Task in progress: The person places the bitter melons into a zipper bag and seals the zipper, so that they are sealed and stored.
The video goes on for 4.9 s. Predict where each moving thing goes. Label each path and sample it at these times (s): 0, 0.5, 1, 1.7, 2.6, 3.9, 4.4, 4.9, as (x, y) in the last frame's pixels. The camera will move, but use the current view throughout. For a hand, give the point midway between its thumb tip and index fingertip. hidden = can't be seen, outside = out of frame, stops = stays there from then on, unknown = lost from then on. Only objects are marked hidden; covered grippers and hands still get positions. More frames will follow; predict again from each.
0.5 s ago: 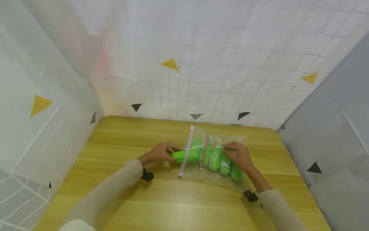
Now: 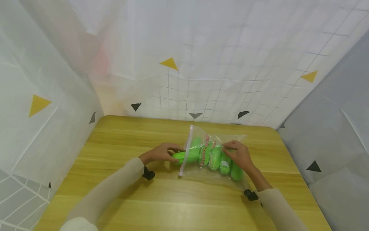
green bitter melon: (186, 157) (190, 158) (197, 162) (204, 167) (211, 168) (212, 177) (208, 180) (202, 174)
left hand: (186, 156) (190, 157) (194, 161) (201, 164) (206, 165) (217, 175) (216, 174) (201, 157)

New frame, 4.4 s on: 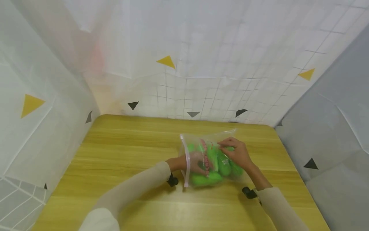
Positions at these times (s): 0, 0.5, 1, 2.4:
green bitter melon: (206, 179) (200, 173) (200, 169) hidden
left hand: (214, 173) (199, 156) (188, 145) unknown

